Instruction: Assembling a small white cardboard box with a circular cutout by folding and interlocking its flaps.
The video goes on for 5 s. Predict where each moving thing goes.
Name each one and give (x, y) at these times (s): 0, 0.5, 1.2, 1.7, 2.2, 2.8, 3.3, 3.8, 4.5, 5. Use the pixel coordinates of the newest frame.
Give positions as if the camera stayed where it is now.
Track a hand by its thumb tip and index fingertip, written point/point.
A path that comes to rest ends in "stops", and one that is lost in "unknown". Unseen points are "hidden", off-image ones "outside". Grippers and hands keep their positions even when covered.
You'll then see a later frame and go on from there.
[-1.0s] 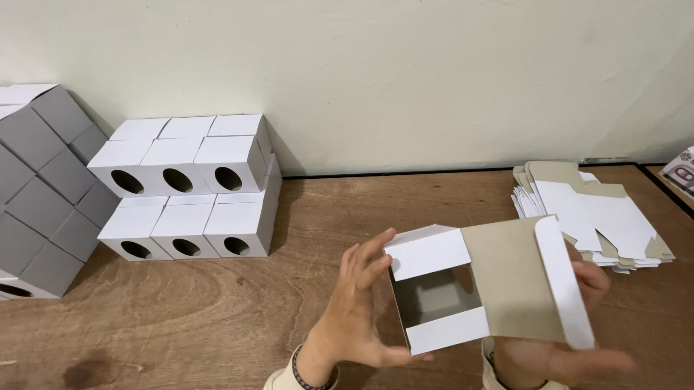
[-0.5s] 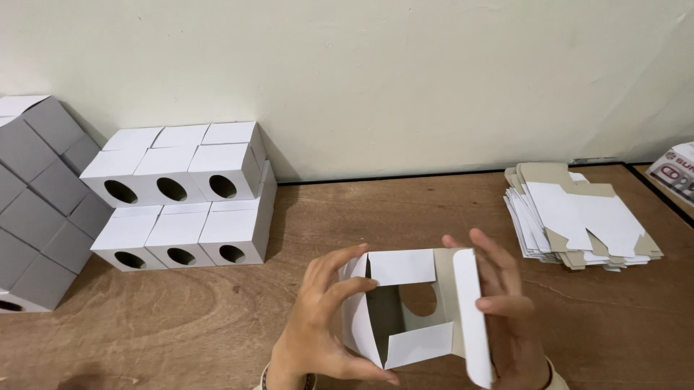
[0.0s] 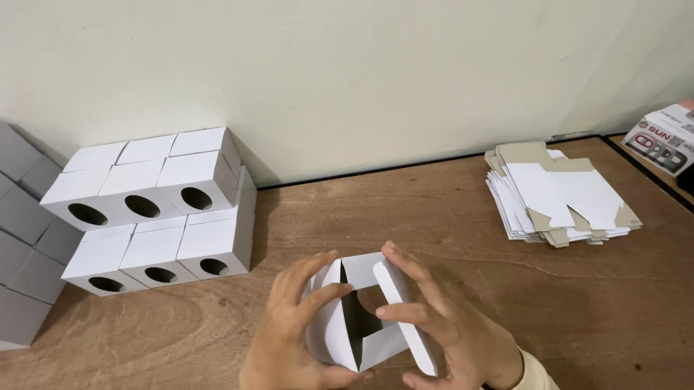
white cardboard box with circular cutout: (367, 313) (369, 307) (378, 310) (376, 317) (368, 316) (369, 296) (384, 333) (390, 328) (378, 343) (366, 335)
left hand: (371, 375)/(352, 288) (376, 370)/(360, 281) (389, 376)/(362, 303) (391, 384)/(362, 306) (386, 380)/(365, 303) (382, 363)/(322, 267) (341, 345)/(339, 300) (361, 348)/(358, 335) (360, 387)/(365, 350) (309, 335)/(315, 292)
right hand: (397, 379)/(376, 317) (406, 378)/(384, 301) outside/(365, 327) outside/(371, 322) (378, 382)/(368, 310) (395, 384)/(397, 270) (427, 329)/(426, 277) (434, 328)/(440, 317) outside/(404, 361) (412, 358)/(398, 267)

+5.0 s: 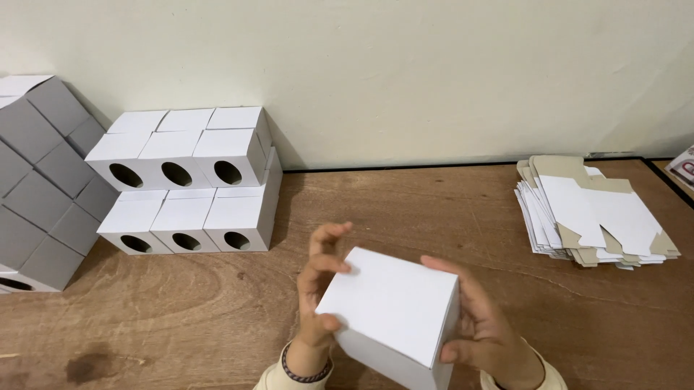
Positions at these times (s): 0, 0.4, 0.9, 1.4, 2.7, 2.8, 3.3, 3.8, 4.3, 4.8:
white cardboard box with circular cutout: (393, 319) (422, 307) (399, 325) (401, 298) (408, 291) (409, 295) (416, 296) (409, 292) (402, 290) (402, 294)
left hand: (339, 309)/(346, 270) (421, 349)/(407, 242) (370, 358)/(385, 309) (383, 325)/(383, 284) (377, 314)/(387, 305) (375, 317)/(388, 305) (375, 326)/(391, 309) (409, 340)/(397, 312) (404, 320)/(410, 316) (380, 330)/(385, 319)
right hand: (437, 347)/(429, 258) (415, 301)/(408, 279) (440, 301)/(438, 251) (438, 323)/(436, 296) (432, 325)/(435, 313) (440, 336)/(438, 314) (458, 316)/(453, 310) (426, 326)/(432, 314) (416, 328)/(415, 319) (429, 333)/(430, 319)

